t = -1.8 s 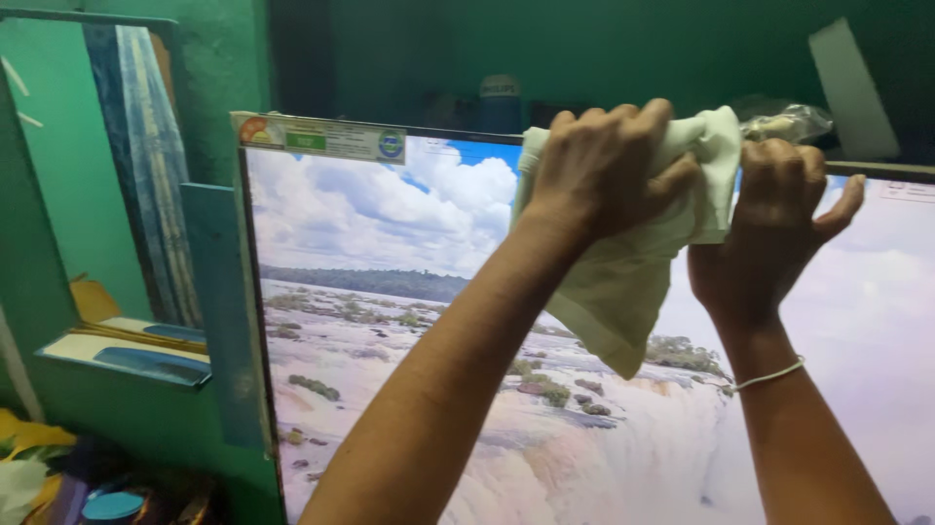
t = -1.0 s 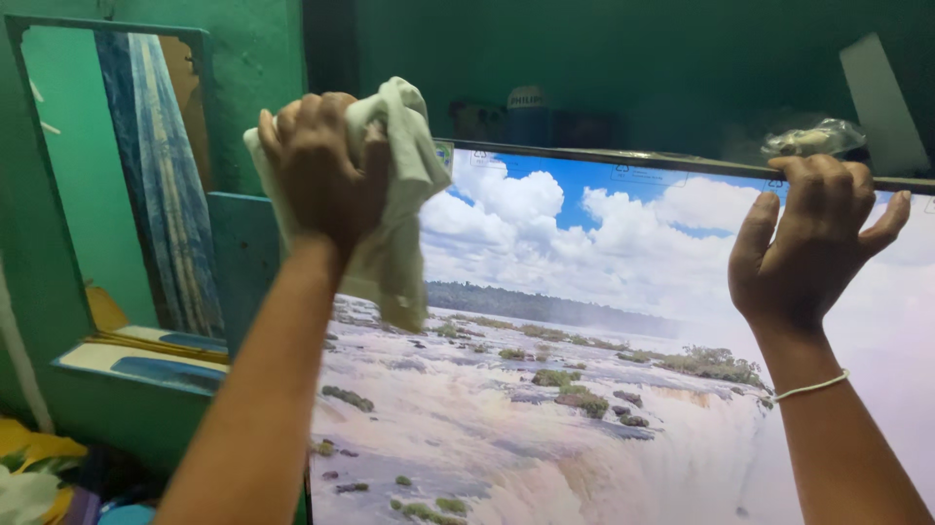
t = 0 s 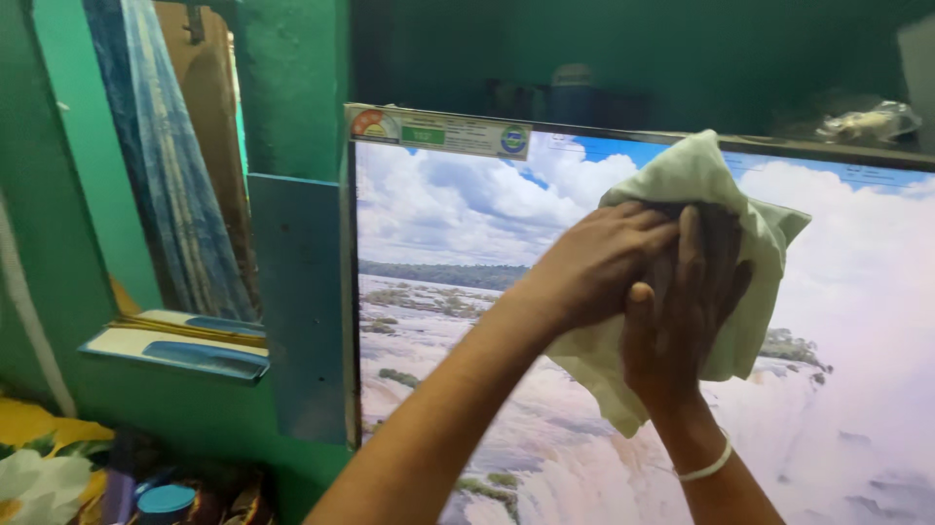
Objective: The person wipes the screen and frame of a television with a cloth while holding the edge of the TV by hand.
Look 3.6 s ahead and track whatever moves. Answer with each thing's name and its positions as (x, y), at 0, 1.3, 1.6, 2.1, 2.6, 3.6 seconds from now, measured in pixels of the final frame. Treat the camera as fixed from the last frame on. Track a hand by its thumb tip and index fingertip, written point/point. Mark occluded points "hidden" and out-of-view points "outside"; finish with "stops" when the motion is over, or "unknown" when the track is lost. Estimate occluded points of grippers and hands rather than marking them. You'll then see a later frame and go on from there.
pale green cloth: (684, 277) hidden (610, 196) (423, 412) (509, 189) (831, 210)
left hand: (654, 274)/(682, 232) (421, 154)/(390, 112) (405, 146)/(385, 107) (408, 153)/(391, 111) (411, 151)/(394, 107) (421, 155)/(388, 108)

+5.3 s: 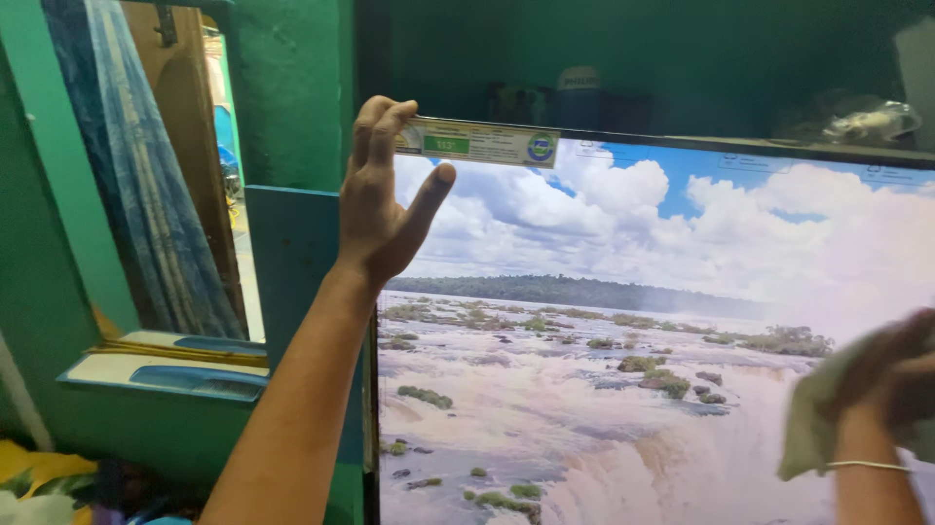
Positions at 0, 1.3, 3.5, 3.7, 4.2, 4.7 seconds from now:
pale green cloth: (862, 397) (485, 295) (818, 301) (766, 235) (480, 220) (438, 446)
left hand: (453, 167)/(411, 106) (422, 153)/(404, 107) (425, 154)/(402, 108) (420, 150)/(399, 102) (401, 168)/(378, 107) (397, 184)/(379, 112)
right hand: (834, 282)/(923, 251) (428, 308)/(412, 276) (803, 254)/(859, 217) (735, 229)/(800, 187) (405, 206)/(446, 147) (391, 460)/(389, 424)

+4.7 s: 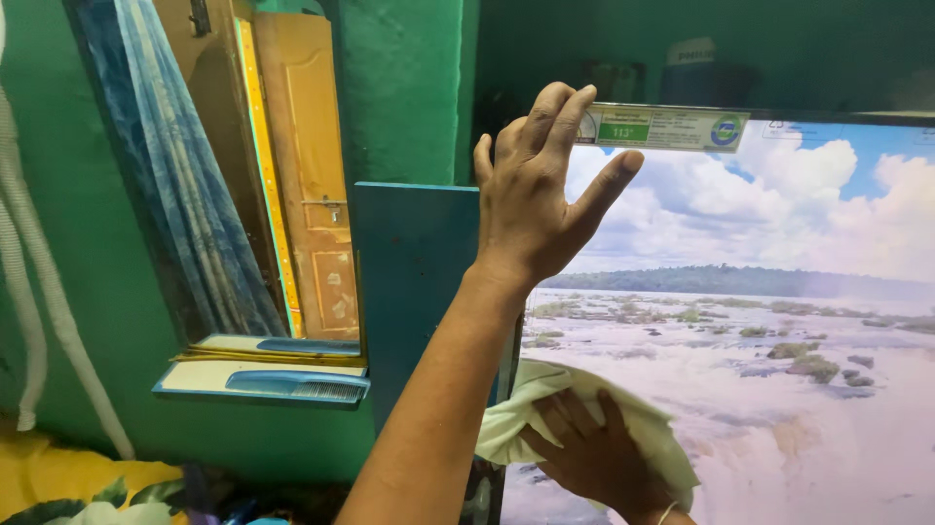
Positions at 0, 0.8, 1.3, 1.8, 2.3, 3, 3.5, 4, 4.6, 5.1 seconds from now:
pale green cloth: (587, 430) (575, 446) (620, 257) (878, 174) outside (927, 170) outside outside (727, 343) outside
left hand: (637, 168)/(585, 94) (640, 173)/(584, 109) (647, 168)/(596, 93) (654, 156)/(614, 87) (793, 164)/(752, 96) (805, 164)/(747, 96) (813, 172)/(747, 102) (820, 172)/(765, 93) (837, 166)/(763, 92) (816, 160)/(754, 91)
right hand: (536, 447)/(533, 412) (538, 460)/(521, 431) (540, 284)/(560, 227) (795, 172)/(862, 98) outside (846, 174)/(919, 98) outside outside (655, 347)/(653, 292) outside

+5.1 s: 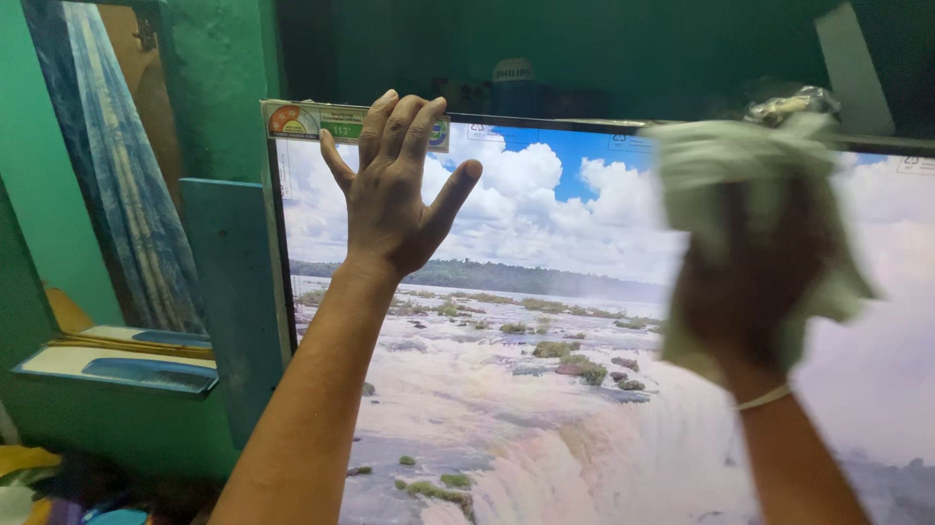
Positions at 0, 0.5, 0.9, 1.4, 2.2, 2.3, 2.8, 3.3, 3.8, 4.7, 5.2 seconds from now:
pale green cloth: (760, 241) (764, 341) (482, 375) (908, 345) (612, 288) (686, 270) outside outside outside outside outside
right hand: (695, 239)/(749, 184) (719, 319)/(789, 292) (434, 378)/(425, 346) (884, 316)/outside (559, 297)/(572, 245) (627, 269)/(649, 213) outside outside outside outside outside

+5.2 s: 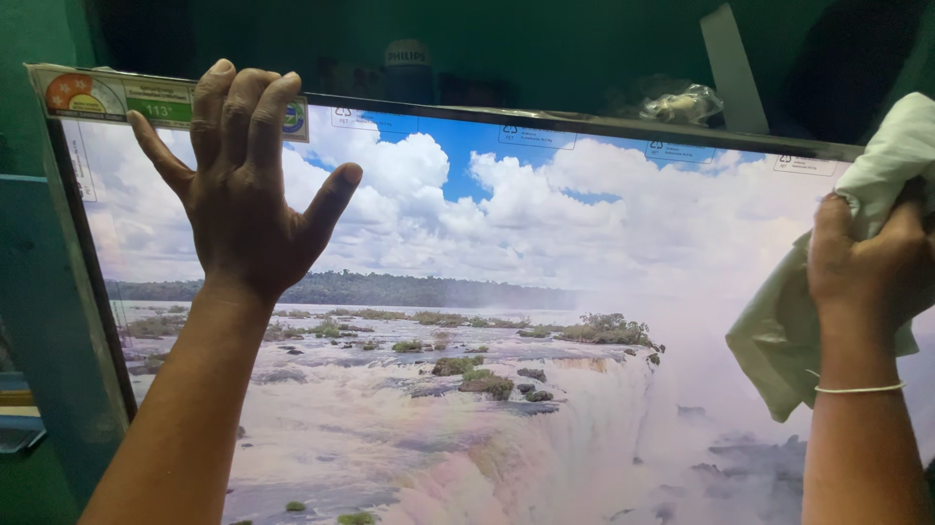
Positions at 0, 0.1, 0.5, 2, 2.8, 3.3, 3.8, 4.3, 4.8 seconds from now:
pale green cloth: (847, 262) (847, 263) (852, 263) (756, 254) (176, 165) (525, 192) (579, 200) (165, 160) (337, 176)
left hand: (359, 168)/(293, 88) (359, 167)/(293, 88) (360, 166)/(293, 89) (352, 165)/(275, 75) (45, 110)/outside (27, 113)/(56, 72) (45, 125)/(39, 55) (55, 127)/outside (41, 139)/(6, 65)
right hand: (839, 218)/(873, 201) (837, 217)/(874, 198) (828, 226)/(901, 197) (739, 184)/(800, 149) (32, 97)/(55, 49) (471, 124)/(522, 132) (552, 128)/(586, 145) (46, 59)/(125, 50) (261, 112)/(314, 82)

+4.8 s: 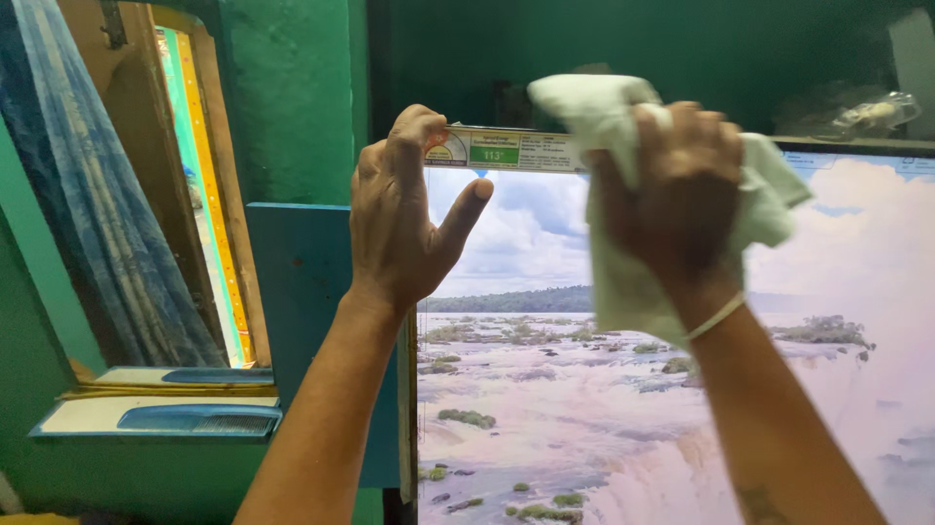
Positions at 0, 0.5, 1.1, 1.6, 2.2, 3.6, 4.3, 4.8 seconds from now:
pale green cloth: (669, 201) (906, 228) (693, 208) (530, 202) (495, 364) outside (660, 365) outside
left hand: (493, 185)/(442, 126) (479, 182)/(441, 132) (399, 187)/(348, 103) (368, 179)/(334, 101) (317, 186)/(338, 126) (640, 182)/(591, 110) (642, 173)/(597, 113) (652, 173)/(600, 111)
right hand: (603, 151)/(642, 123) (872, 157)/(894, 162) (648, 132)/(678, 144) (428, 135)/(477, 102) (437, 405)/(415, 352) (902, 207)/outside (616, 391)/(608, 343) outside

